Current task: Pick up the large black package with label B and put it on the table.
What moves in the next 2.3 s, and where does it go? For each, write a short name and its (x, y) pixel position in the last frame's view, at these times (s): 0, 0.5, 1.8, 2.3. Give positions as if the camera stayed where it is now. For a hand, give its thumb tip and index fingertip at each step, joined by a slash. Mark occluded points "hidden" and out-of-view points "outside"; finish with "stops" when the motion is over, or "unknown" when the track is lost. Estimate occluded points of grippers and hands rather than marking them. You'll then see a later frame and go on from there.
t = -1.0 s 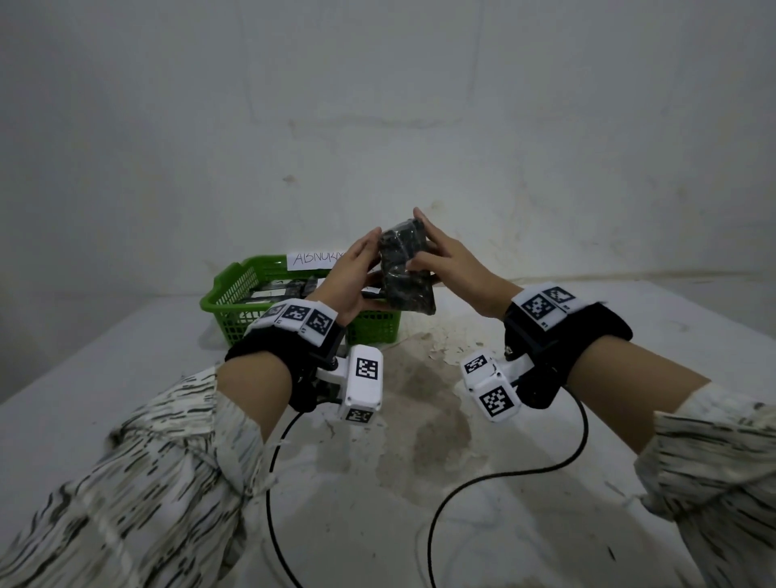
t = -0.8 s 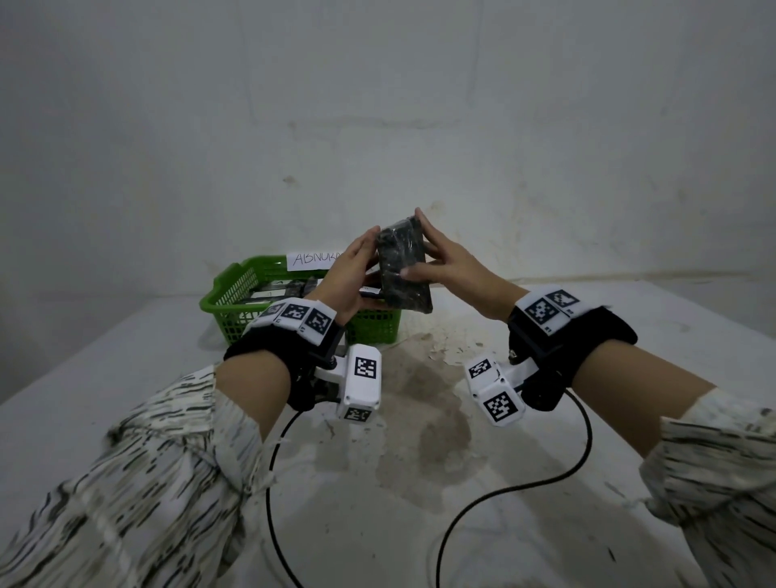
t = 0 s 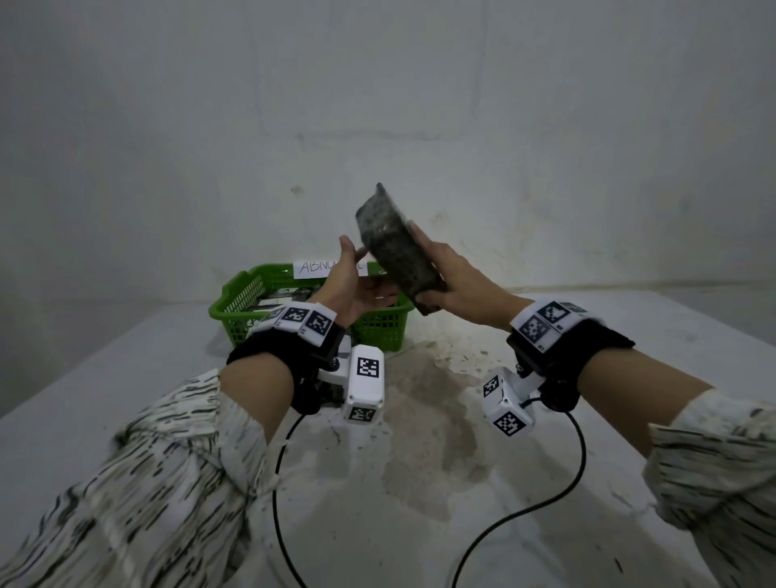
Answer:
left hand: (345, 235)/(382, 250) (390, 228)/(412, 243) (386, 238)/(410, 255) (392, 228)/(428, 255)
right hand: (412, 298)/(408, 223) (428, 203)/(418, 230) (401, 268)/(410, 220) (391, 281)/(417, 223)

